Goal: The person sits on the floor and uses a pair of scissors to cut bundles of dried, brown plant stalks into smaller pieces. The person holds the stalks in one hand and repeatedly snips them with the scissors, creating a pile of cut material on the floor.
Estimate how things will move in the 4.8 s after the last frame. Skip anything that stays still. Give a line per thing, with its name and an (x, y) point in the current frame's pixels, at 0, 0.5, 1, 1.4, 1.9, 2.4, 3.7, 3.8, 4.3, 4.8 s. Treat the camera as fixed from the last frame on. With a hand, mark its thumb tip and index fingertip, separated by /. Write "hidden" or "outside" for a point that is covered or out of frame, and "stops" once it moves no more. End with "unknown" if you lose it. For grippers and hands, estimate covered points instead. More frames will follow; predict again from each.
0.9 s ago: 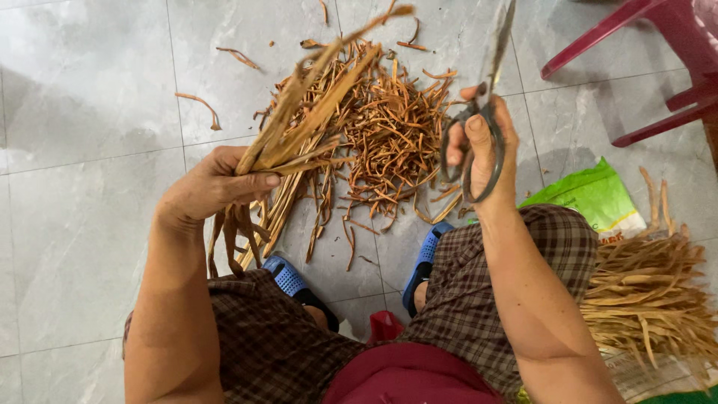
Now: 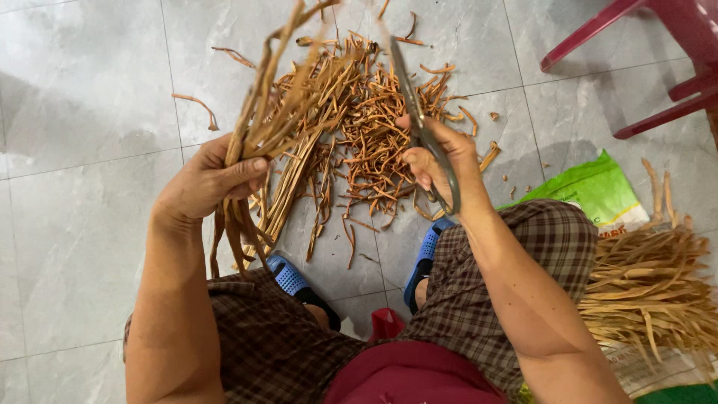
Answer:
large metal scissors with dark handles: (417, 126) (363, 166) (406, 122) (384, 157) (359, 185) stops
bundle of dried brown stalks: (242, 151) (220, 157) (254, 154) (238, 142) (240, 151) (274, 160) (281, 170) (279, 169) (271, 168) (280, 169)
left hand: (263, 161)/(266, 163) (215, 180)/(251, 147) (252, 167)/(285, 150) (237, 142)/(267, 96) (214, 120)/(261, 82) (241, 112)/(305, 98) (264, 117)/(328, 114) (262, 116)/(326, 113) (255, 114)/(314, 103) (265, 115)/(330, 115)
right hand: (403, 154)/(401, 123) (370, 182)/(348, 168) (381, 147)/(390, 108) (368, 170)/(367, 154) (345, 211)/(341, 175) (342, 210)/(341, 166) (346, 209)/(346, 163) (345, 208)/(345, 164) (347, 208)/(352, 161) (349, 210)/(352, 160)

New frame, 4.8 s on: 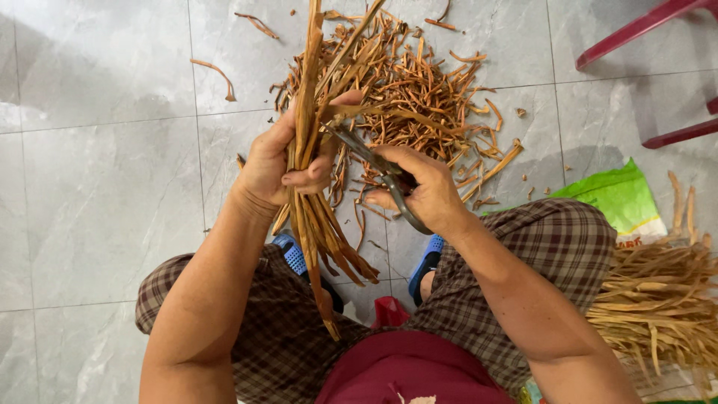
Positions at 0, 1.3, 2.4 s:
large metal scissors with dark handles: (383, 172) (452, 126) (480, 105)
bundle of dried brown stalks: (304, 151) (263, 136) (260, 128)
left hand: (294, 95)/(359, 101) (256, 80)/(314, 77) (256, 109)/(303, 109)
right hand: (368, 200)/(376, 149) (434, 145)/(424, 130) (451, 121)/(455, 99)

